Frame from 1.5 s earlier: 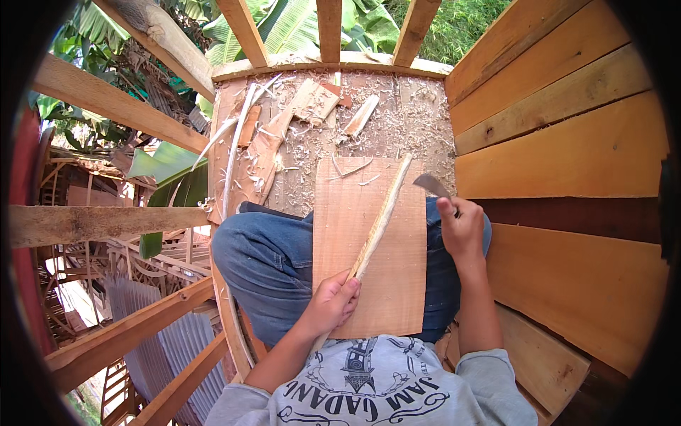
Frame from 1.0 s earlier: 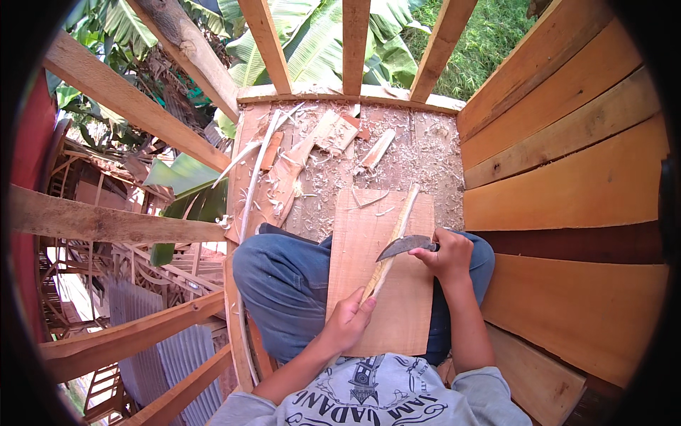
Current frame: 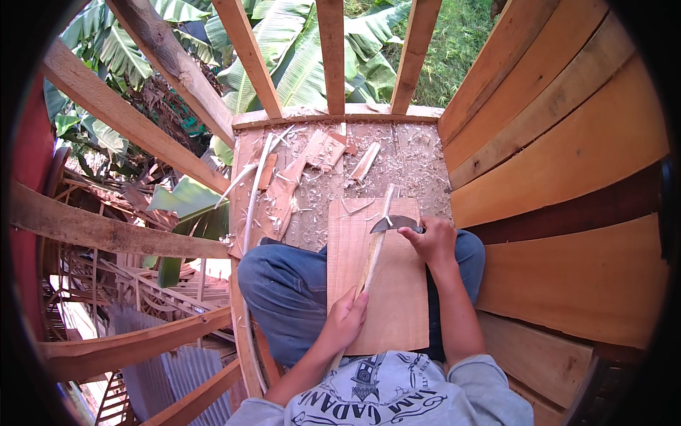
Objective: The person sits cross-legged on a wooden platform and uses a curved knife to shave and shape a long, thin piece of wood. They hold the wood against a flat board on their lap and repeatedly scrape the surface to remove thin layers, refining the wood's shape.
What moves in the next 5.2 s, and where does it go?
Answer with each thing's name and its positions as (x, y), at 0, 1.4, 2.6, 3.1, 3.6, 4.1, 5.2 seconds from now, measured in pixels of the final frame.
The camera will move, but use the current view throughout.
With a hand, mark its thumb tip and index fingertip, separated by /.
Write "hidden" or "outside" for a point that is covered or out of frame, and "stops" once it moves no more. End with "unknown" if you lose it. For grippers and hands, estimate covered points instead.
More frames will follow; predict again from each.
long thin wooden stick: (368, 271) (352, 282) (338, 315) (340, 291) (320, 301) (342, 304) (353, 303)
curved knife: (405, 224) (417, 269) (494, 184) (391, 259) (458, 199) (386, 272) (408, 242)
left hand: (366, 293)/(366, 305) (348, 319)/(342, 314) (324, 358)/(315, 360) (337, 334)/(324, 336) (320, 339)/(319, 340) (330, 340)/(325, 354) (341, 340)/(333, 354)
right hand: (395, 231)/(424, 235) (411, 276)/(420, 280) (476, 192)/(478, 217) (377, 274)/(416, 266) (455, 207)/(461, 231) (376, 288)/(408, 281) (404, 252)/(422, 256)

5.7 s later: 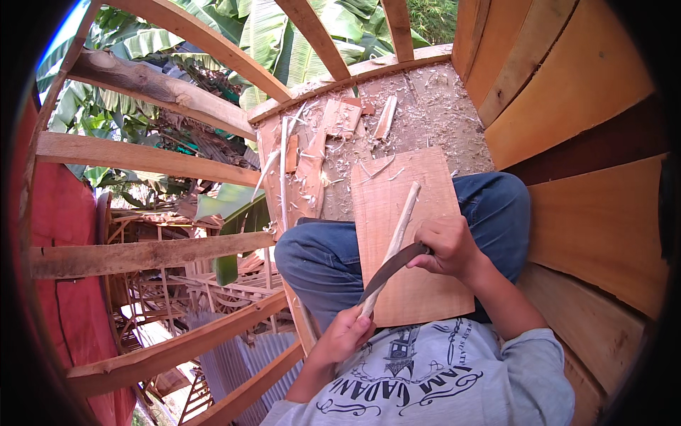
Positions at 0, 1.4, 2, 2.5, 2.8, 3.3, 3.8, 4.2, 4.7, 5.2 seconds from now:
long thin wooden stick: (385, 271) (384, 273) (386, 275) (388, 275) (390, 272) (382, 279) (370, 257) (412, 255) (429, 250) (410, 187)
curved knife: (408, 255) (410, 242) (413, 244) (487, 163) (427, 250) (485, 178) (459, 204) (449, 220) (477, 199) (421, 253)
left hand: (366, 317)/(363, 329) (362, 317)/(361, 328) (363, 318)/(364, 324) (364, 320)/(361, 328) (369, 315)/(366, 323) (364, 320)/(362, 326) (370, 298)/(364, 309) (406, 278)/(406, 296) (382, 308)/(388, 325) (384, 287)/(387, 287)
right hand: (404, 260)/(422, 241) (405, 251)/(414, 238) (404, 261)/(419, 251) (490, 163)/(467, 195) (426, 252)/(440, 243) (463, 192)/(465, 206) (457, 211)/(454, 234) (418, 251)/(411, 248) (458, 209)/(439, 219) (416, 265)/(438, 263)

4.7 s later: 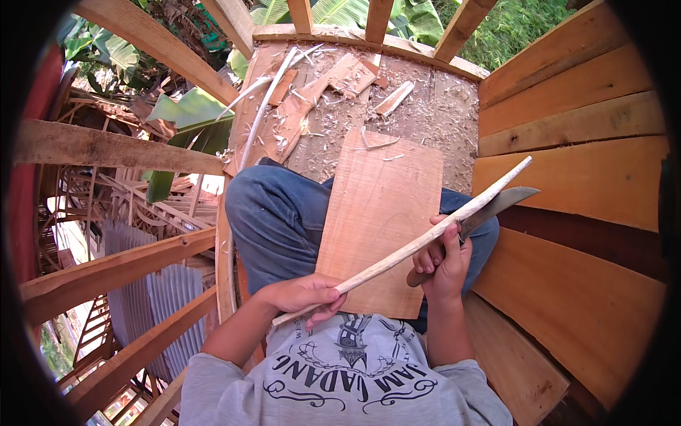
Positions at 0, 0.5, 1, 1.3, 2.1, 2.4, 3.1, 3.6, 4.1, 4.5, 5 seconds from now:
long thin wooden stick: (409, 249) (417, 181) (430, 190) (374, 189) (417, 210) (406, 167) (391, 182) (392, 179) (398, 175) (416, 175) (418, 175)
curved knife: (473, 222) (395, 249) (424, 232) (482, 196) (514, 186) (389, 247) (406, 218) (396, 215) (394, 218) (405, 225) (404, 222)
left hand: (338, 292)/(334, 310) (351, 272)/(351, 271) (361, 288)/(350, 283) (333, 290)/(326, 292) (354, 305)/(348, 302) (351, 282)/(347, 277) (343, 290)/(342, 287) (342, 281)/(340, 283) stops
right hand: (453, 223)/(428, 223) (392, 260)/(405, 263) (408, 241)/(453, 240) (476, 201)/(480, 223) (503, 186)/(495, 209) (375, 262)/(417, 256) (386, 231)/(431, 223) (386, 228)/(411, 232) (376, 243)/(390, 241) (393, 239)/(399, 235) (394, 236)/(400, 234)

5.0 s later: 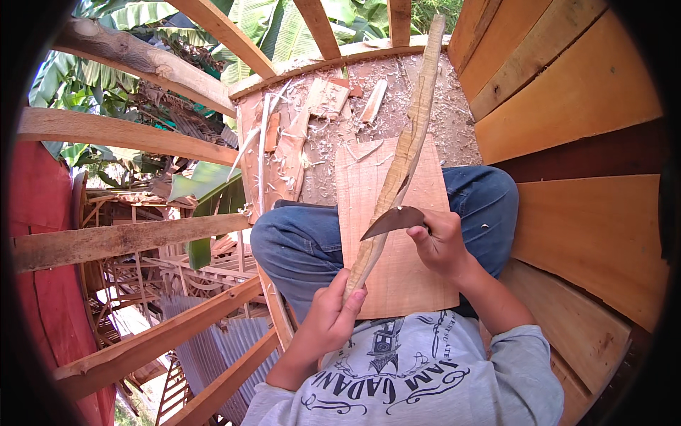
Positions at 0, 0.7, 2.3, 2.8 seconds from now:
long thin wooden stick: (402, 169) (397, 167) (405, 162) (424, 173)
curved knife: (405, 217) (387, 256) (418, 242) (460, 180)
right hand: (398, 234)/(409, 230) (385, 265)/(393, 247) (406, 255)/(416, 243) (442, 203)/(447, 209)

